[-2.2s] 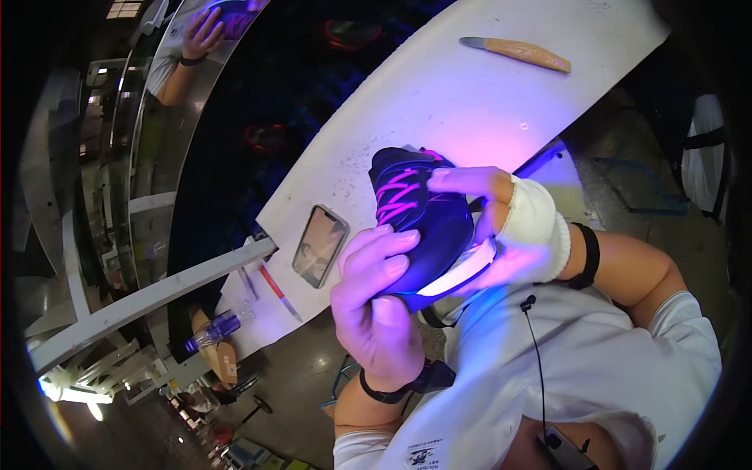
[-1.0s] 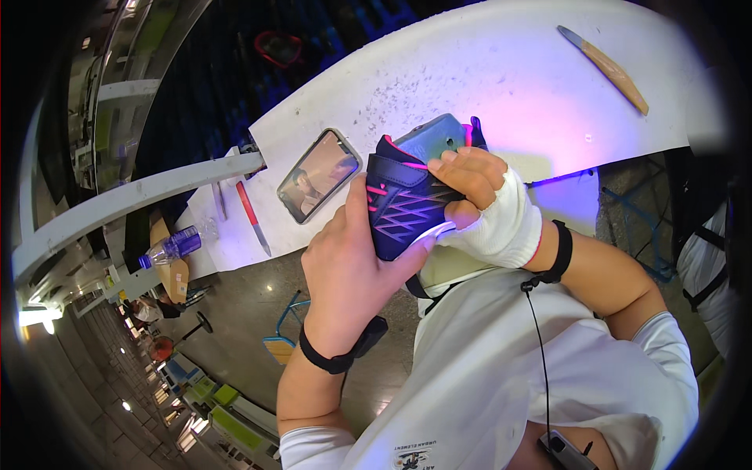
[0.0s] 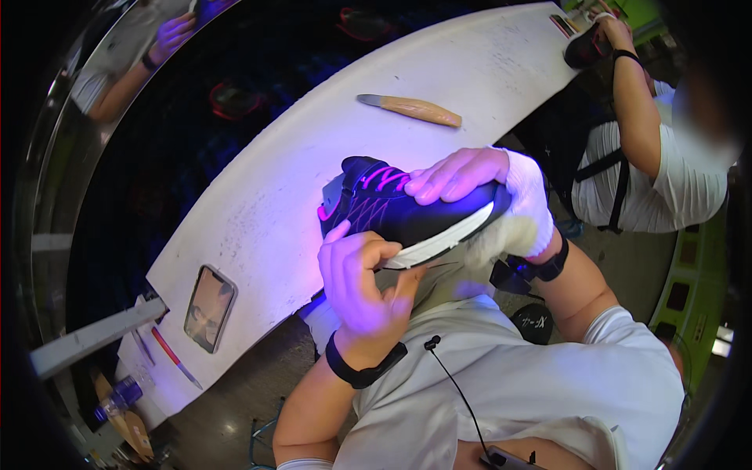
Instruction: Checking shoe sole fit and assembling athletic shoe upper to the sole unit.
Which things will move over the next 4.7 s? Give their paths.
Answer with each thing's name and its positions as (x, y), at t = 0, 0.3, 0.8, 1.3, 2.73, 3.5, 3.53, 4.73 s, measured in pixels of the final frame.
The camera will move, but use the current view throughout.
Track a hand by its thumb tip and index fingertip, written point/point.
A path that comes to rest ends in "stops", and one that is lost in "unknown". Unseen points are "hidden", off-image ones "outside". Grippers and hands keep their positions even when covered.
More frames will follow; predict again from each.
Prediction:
black shoe upper with pink laces: (394, 209) (390, 193) (370, 205) (259, 225) (332, 277) hidden hidden hidden
white and black shoe sole: (441, 241) (416, 220) (385, 235) (318, 216) (374, 332) hidden hidden hidden
black shoe upper with pink laces: hidden hidden hidden (140, 224) (140, 224) (140, 224) (140, 224) (297, 217)
left hand: (419, 264)/(393, 253) (384, 244)/(363, 219) (351, 265)/(329, 224) (312, 255)/(253, 172) (382, 423)/(308, 286) (216, 273)/(155, 252) (210, 263)/(152, 243) (266, 238)/(253, 223)
right hand: (460, 267)/(445, 197) (445, 227)/(435, 181) (434, 223)/(425, 185) (239, 197)/(236, 162) (382, 305)/(370, 202) unknown

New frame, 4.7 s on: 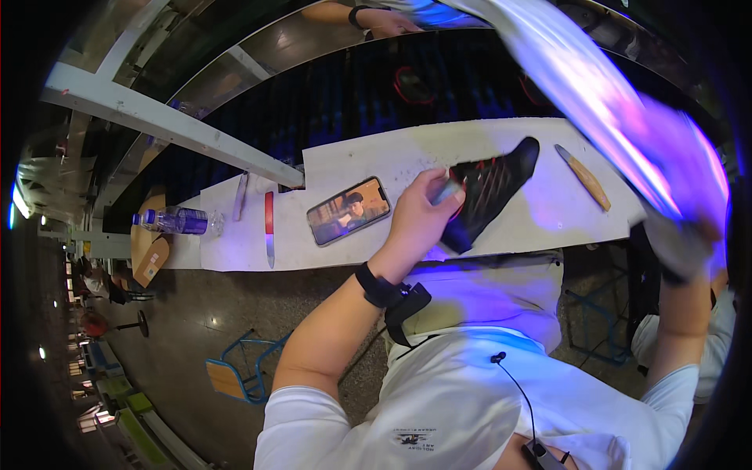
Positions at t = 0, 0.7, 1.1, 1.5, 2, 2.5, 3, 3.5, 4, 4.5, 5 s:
black shoe upper with pink laces: (484, 194) (540, 205) (540, 224) (528, 243) (520, 241) (466, 232) (436, 244) (494, 236) (552, 231) (545, 221) (527, 178)
white and black shoe sole: (605, 112) (620, 231) (553, 269) (537, 294) (524, 294) (454, 283) (438, 279) (498, 290) (569, 279) (554, 250) (530, 213)
left hand: (462, 189)/(449, 173) (554, 238)/(545, 186) (518, 277)/(526, 262) (519, 315)/(498, 289) (512, 305)/(509, 255) (467, 305)/(455, 242) (427, 295)/(406, 221) (445, 291)/(473, 221) (543, 286)/(543, 273) (519, 248)/(529, 226) (489, 236)/(497, 166)
right hand: (620, 162)/(613, 124) (651, 253)/(636, 224) (561, 286)/(576, 268) (530, 308)/(561, 285) (494, 309)/(535, 269) (473, 287)/(495, 257) (457, 265)/(478, 249) (517, 261)/(533, 240) (570, 295)/(589, 238) (563, 269)/(572, 236) (591, 201)/(573, 211)

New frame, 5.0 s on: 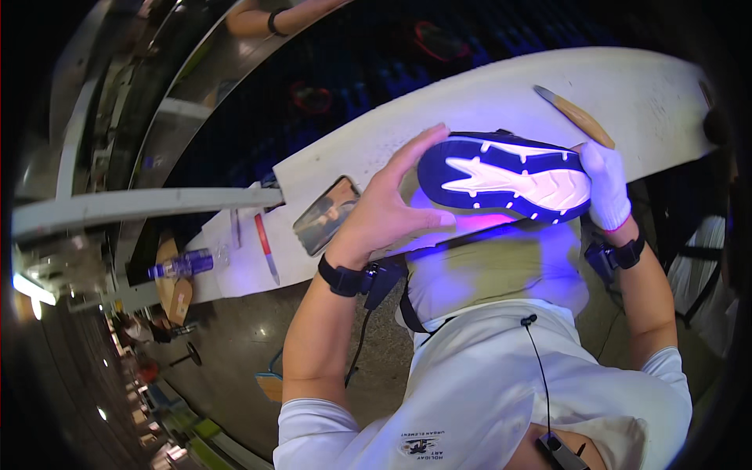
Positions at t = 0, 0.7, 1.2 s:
black shoe upper with pink laces: (493, 137) (431, 160) (509, 116)
white and black shoe sole: (505, 179) (492, 128) (545, 119)
left hand: (459, 222)/(449, 140) (469, 199)/(421, 134) (538, 163)/(469, 97)
right hand: (577, 144)/(561, 158) (491, 62)/(450, 76) (524, 55)/(496, 65)

